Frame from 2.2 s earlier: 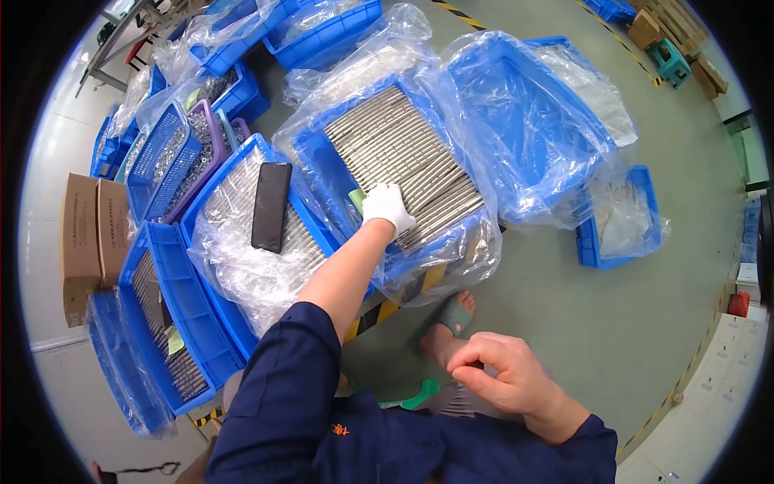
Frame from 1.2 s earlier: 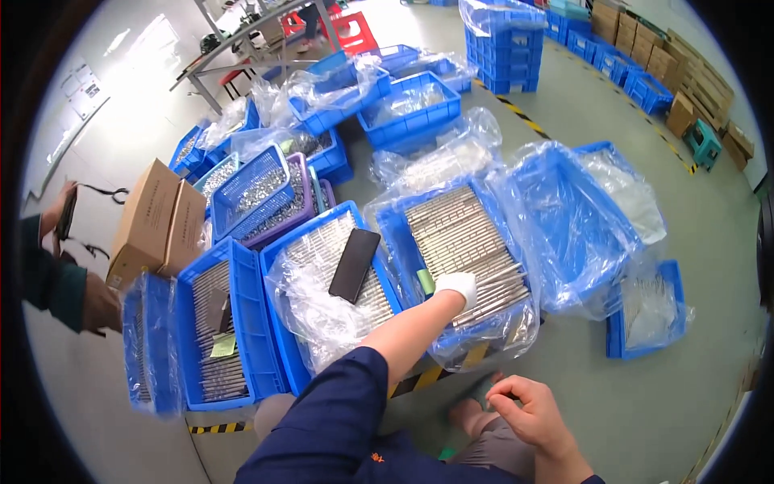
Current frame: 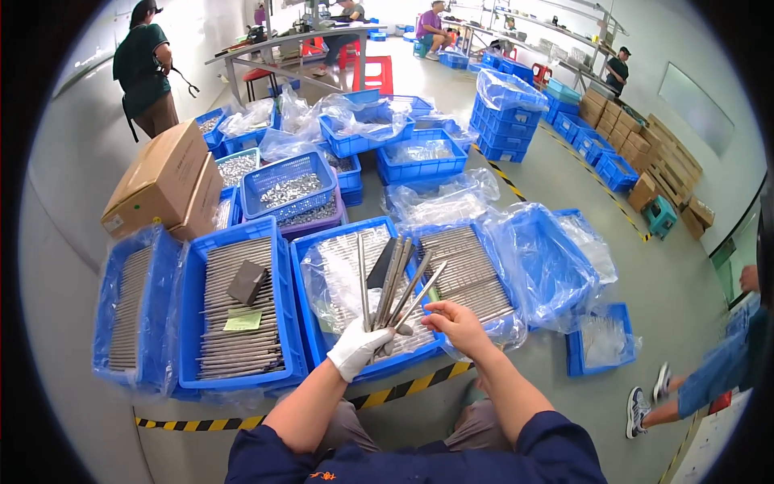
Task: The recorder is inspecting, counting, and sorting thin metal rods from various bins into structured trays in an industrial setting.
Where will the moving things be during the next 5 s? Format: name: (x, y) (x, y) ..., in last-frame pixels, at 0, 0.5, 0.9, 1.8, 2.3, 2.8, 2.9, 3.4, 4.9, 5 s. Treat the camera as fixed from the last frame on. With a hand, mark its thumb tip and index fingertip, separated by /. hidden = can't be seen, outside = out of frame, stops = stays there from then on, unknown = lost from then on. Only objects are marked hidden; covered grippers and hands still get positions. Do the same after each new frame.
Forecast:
bunch of thin metal rods: (388, 294) (385, 290) (389, 293) (391, 298) (383, 294) (387, 296) (386, 296) (383, 297) (404, 312) (412, 309)
left hand: (393, 329)/(402, 320) (393, 322)/(399, 312) (395, 326)/(403, 320) (398, 334)/(406, 327) (399, 330)/(405, 315) (396, 333)/(402, 318) (395, 332)/(401, 317) (391, 331)/(399, 320) (411, 350)/(416, 340) (414, 348)/(420, 337)
right hand: (431, 316)/(426, 307) (431, 314)/(424, 308) (435, 315)/(427, 311) (480, 276)/(471, 273) outside unknown

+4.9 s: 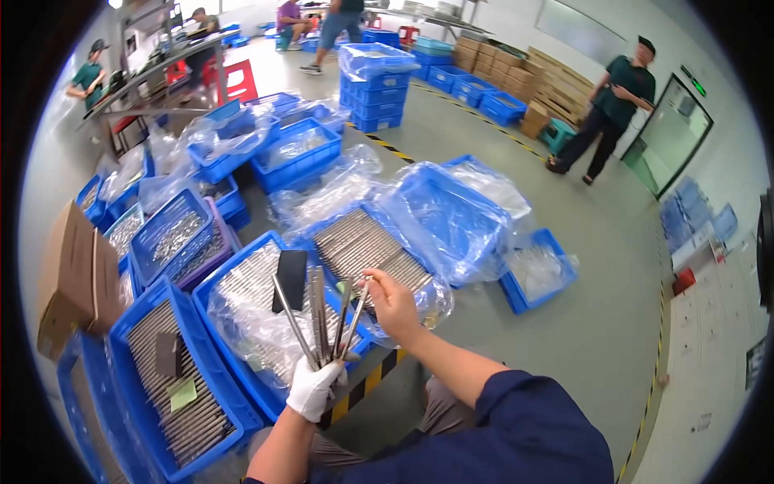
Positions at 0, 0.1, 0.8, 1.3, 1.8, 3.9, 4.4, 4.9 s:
bunch of thin metal rods: (321, 329) (325, 323) (306, 323) (298, 320) (299, 322) (301, 324) (298, 322) (296, 320)
thin metal rod: (356, 317) (362, 315) (355, 305) (355, 306) (333, 357) (333, 358) (327, 354) (324, 350)
thin metal rod: (341, 318) (346, 315) (326, 311) (323, 307) (327, 308) (334, 306) (334, 305) (327, 303)
left hand: (343, 364)/(345, 351) (345, 361)/(347, 346) (330, 355)/(332, 344) (323, 346)/(328, 341) (324, 348)/(328, 339) (326, 345)/(328, 339) (326, 346)/(331, 340) (314, 349)/(321, 345)
right hand: (374, 282)/(369, 270) (378, 280)/(369, 271) (346, 325)/(336, 322) (352, 326)/(343, 328) (348, 377)/(346, 382) unknown

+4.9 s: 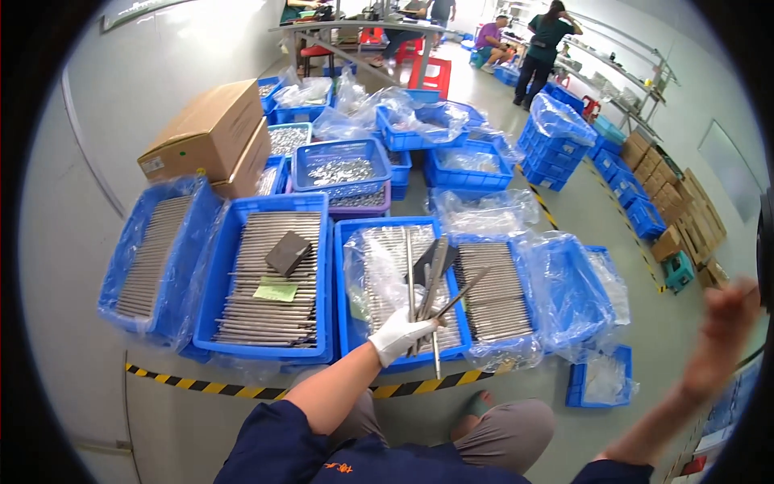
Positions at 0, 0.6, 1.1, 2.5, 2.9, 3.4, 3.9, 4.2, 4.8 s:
bunch of thin metal rods: (426, 295) (418, 296) (421, 305) (427, 325) (435, 319) (432, 310) (429, 312) (426, 313) (414, 304)
thin metal rod: (433, 330) (424, 332) (426, 340) (428, 353) (437, 355) (437, 349) (436, 349) (436, 349) (418, 336)
thin metal rod: (460, 295) (446, 293) (448, 302) (467, 325) (467, 318) (463, 307) (460, 311) (478, 305) (486, 301)
left hand: (427, 325)/(431, 326) (427, 322)/(429, 320) (428, 329)/(430, 328) (436, 344)/(433, 347) (443, 343)/(444, 341) (442, 334)/(446, 329) (438, 334)/(441, 334) (438, 335)/(441, 337) (426, 329)/(428, 324)

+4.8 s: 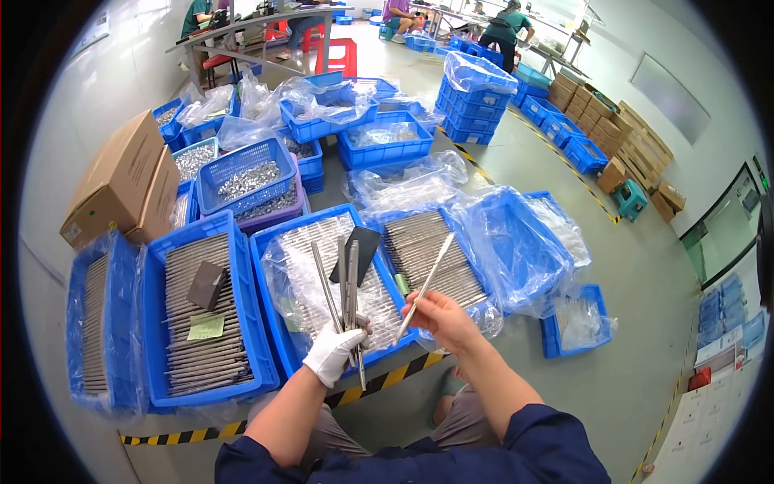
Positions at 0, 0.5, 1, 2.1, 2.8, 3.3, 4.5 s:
bunch of thin metal rods: (346, 305) (360, 314) (342, 304) (369, 328) (364, 318) (346, 308) (370, 333)
thin metal rod: (426, 284) (374, 345) hidden hidden hidden hidden hidden
thin metal rod: hidden hidden hidden (412, 310) (399, 331) hidden hidden
left hand: (366, 330)/(368, 322) (377, 340)/(380, 329) (354, 322)/(359, 310) (388, 339)/(386, 350) (386, 328)/(392, 319) (365, 321)/(368, 302) (390, 346)/(394, 346)
right hand: (418, 301)/(407, 300) (384, 356)/(371, 364) (388, 376)/(378, 377) (411, 315)/(406, 308) (402, 330)/(395, 337) (377, 407)/(369, 410) (399, 329)/(394, 319)

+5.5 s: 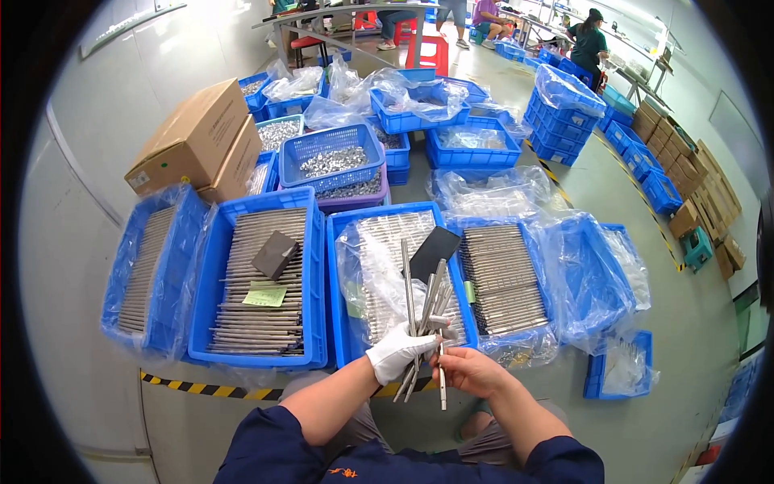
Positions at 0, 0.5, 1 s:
bunch of thin metal rods: (421, 324) (400, 312) (423, 340)
left hand: (441, 339)/(447, 324) (416, 315)/(419, 302) (439, 352)/(447, 347)
right hand: (442, 357)/(432, 362) (416, 402)/(404, 405) (490, 318)/(482, 313)

